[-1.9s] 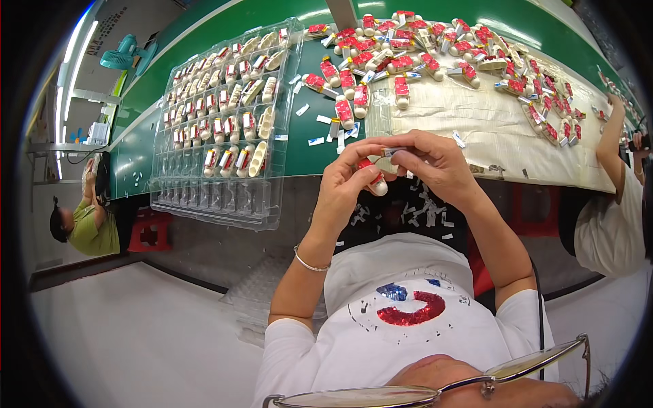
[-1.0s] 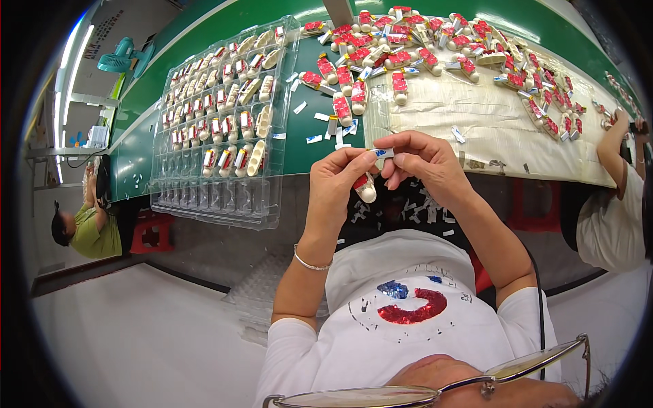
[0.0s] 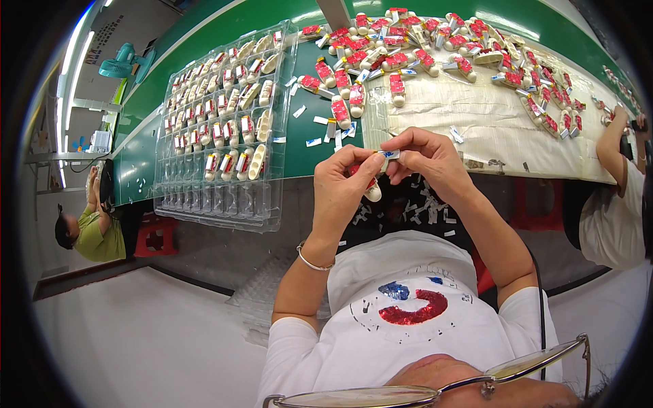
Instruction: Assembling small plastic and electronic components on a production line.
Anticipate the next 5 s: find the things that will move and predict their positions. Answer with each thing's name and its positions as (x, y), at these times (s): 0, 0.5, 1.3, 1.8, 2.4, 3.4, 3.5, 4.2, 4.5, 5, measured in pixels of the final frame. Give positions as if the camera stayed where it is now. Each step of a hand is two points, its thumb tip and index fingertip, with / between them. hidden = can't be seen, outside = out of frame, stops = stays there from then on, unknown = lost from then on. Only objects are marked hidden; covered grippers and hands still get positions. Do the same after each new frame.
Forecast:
cream plastic module with red circuit board and battery: (369, 186) (365, 186) (371, 186) (368, 186) (391, 166) (372, 166) (373, 166) (369, 163) stops
left hand: (376, 156)/(378, 159) (373, 156)/(378, 160) (374, 157)/(377, 159) (367, 153)/(375, 157) (385, 172)/(380, 146) (375, 178)/(370, 153) (375, 177)/(370, 153) (364, 164)/(362, 149) (366, 167)/(364, 152) (367, 173)/(362, 152)
right hand: (402, 155)/(384, 148) (397, 153)/(394, 147) (403, 160)/(383, 149) (394, 165)/(380, 145) (398, 157)/(392, 137) (393, 175)/(380, 151) (392, 176)/(380, 151) (389, 176)/(379, 152) (388, 164)/(381, 153) (384, 161)/(378, 148)

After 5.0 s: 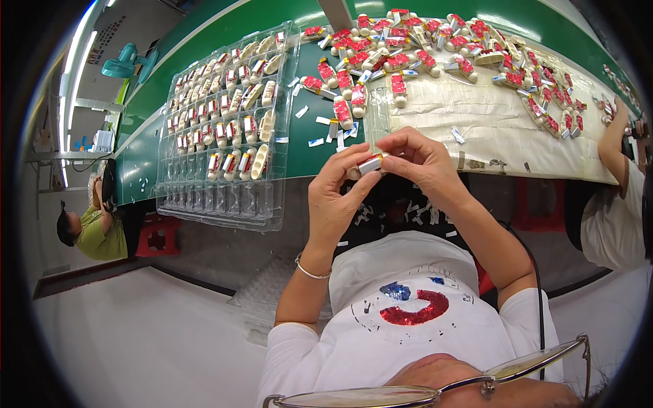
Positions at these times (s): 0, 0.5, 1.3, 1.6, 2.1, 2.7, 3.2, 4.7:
cream plastic module with red circuit board and battery: (367, 166) (240, 204) (255, 202) (263, 201) stops
cream plastic module with red circuit board and battery: (399, 90) (402, 117) (361, 162) (365, 180) (374, 194) (367, 199) (366, 193) (370, 173)
left hand: (368, 174)/(363, 154) (244, 211)/(238, 197) (299, 189)/(293, 171) (374, 168)/(373, 146) (367, 166)/(373, 161) (366, 165)/(371, 167) (365, 158)/(370, 163) (360, 153)/(381, 147)
right hand: (385, 163)/(379, 150) (422, 103)/(408, 83) (385, 150)/(371, 136) (391, 169)/(379, 156) (391, 167)/(377, 155) (396, 165)/(374, 156) (394, 162)/(375, 151) (393, 165)/(390, 139)

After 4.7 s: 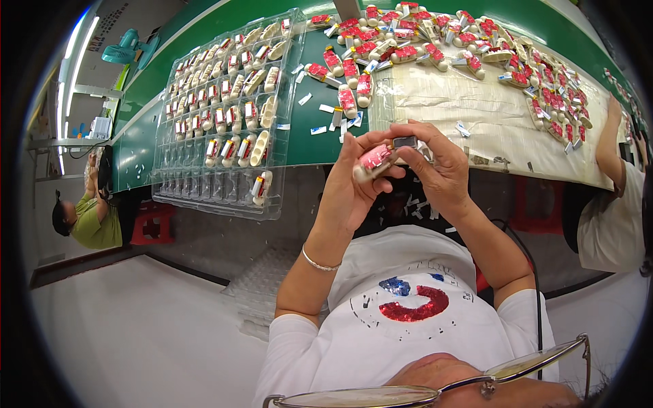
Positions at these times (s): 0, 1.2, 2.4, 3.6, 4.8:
cream plastic module with red circuit board and battery: (374, 161) (367, 153) (367, 154) (258, 177) (237, 188)
cream plastic module with red circuit board and battery: (364, 89) (364, 89) (364, 89) (364, 90) (364, 169)
left hand: (363, 141)/(385, 137) (368, 158)/(362, 129) (371, 154)/(370, 131) (260, 173)/(254, 160) (381, 166)/(378, 144)
right hand: (397, 155)/(395, 129) (391, 161)/(384, 142) (392, 166)/(382, 150) (386, 96)/(366, 76) (391, 163)/(381, 146)

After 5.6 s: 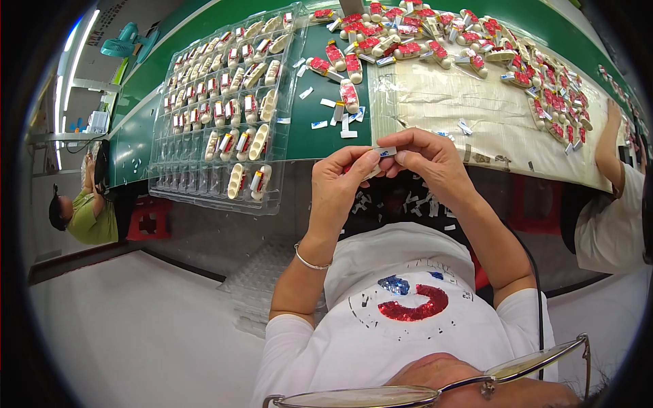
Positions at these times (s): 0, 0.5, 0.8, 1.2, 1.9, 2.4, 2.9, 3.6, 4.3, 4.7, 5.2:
cream plastic module with red circuit board and battery: (369, 170) (364, 166) (368, 164) (378, 181) (385, 170) (381, 154) (376, 153) (365, 164) (375, 159) (288, 165) (222, 178)
cream plastic module with red circuit board and battery: (349, 96) (349, 96) (349, 96) (349, 96) (349, 96) (349, 96) (349, 96) (349, 96) (349, 96) (344, 95) (377, 99)
left hand: (372, 153)/(377, 153) (375, 151)/(379, 149) (373, 147)/(378, 148) (383, 162)/(389, 170) (376, 147)/(388, 153) (384, 161)/(380, 134) (378, 161)/(372, 138) (374, 163)/(367, 147) (378, 166)/(377, 149) (287, 171)/(280, 156) (223, 178)/(217, 177)
right hand: (400, 155)/(381, 144) (405, 147)/(385, 143) (402, 155)/(391, 143) (413, 144)/(406, 144) (395, 162)/(391, 143) (404, 155)/(403, 136) (398, 157)/(390, 137) (395, 166)/(383, 147) (394, 155)/(383, 140) (357, 130)/(343, 102) (386, 117)/(379, 110)

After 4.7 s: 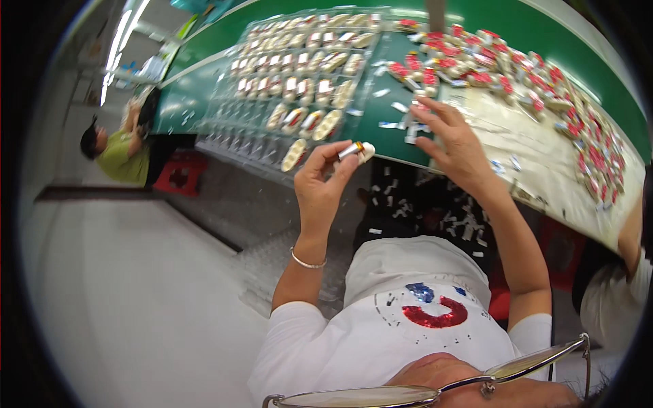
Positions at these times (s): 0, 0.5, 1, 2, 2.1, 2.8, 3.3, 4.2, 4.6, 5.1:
cream plastic module with red circuit board and battery: (356, 153) (281, 149) (281, 152) (287, 149) stops
cream plastic module with red circuit board and battery: (419, 104) (445, 116) (451, 119) (448, 167) (447, 168) (434, 177) (436, 173) (438, 170) (435, 174) (440, 177)
left hand: (351, 158)/(347, 143) (281, 150)/(275, 147) (290, 146)/(285, 137) (449, 154)/(458, 154) (449, 155)/(457, 155) (442, 159)/(446, 162) (447, 155)/(449, 160) (450, 157)/(450, 162) (445, 154)/(448, 163) (442, 154)/(452, 162)
right hand: (423, 139)/(416, 110) (450, 135)/(446, 126) (469, 134)/(464, 117) (468, 163)/(466, 151) (467, 164)/(465, 152) (465, 170)/(456, 157) (468, 164)/(458, 155) (466, 168)/(459, 159) (463, 167)/(462, 159) (467, 182)/(467, 166)

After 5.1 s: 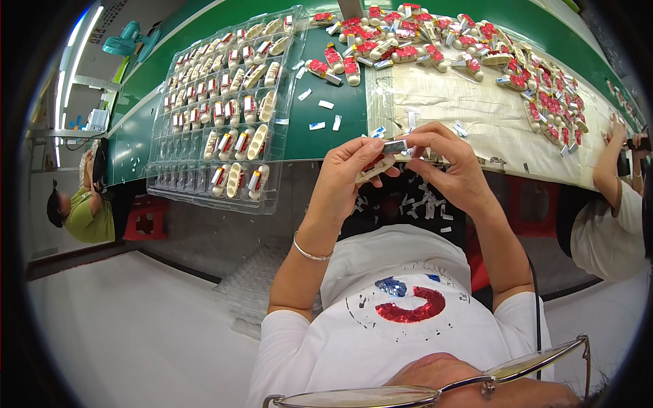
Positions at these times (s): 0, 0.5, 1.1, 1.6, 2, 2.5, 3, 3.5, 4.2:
cream plastic module with red circuit board and battery: (374, 167) (381, 154) (371, 146) (370, 146) (368, 151) (371, 149) (368, 148) (370, 143) (254, 159)
left hand: (374, 142)/(388, 147) (385, 156)/(388, 137) (378, 154)/(367, 128) (378, 155)/(369, 130) (380, 158)/(370, 133) (363, 149)/(362, 135) (366, 149)/(363, 137) (361, 142)/(361, 133) (268, 159)/(258, 146)
right hand: (408, 164)/(405, 148) (412, 144)/(406, 125) (395, 147)/(388, 125) (394, 153)/(381, 130) (396, 160)/(378, 136) (392, 157)/(385, 131) (388, 151)/(381, 135) (381, 157)/(381, 130) (441, 107)/(441, 72)

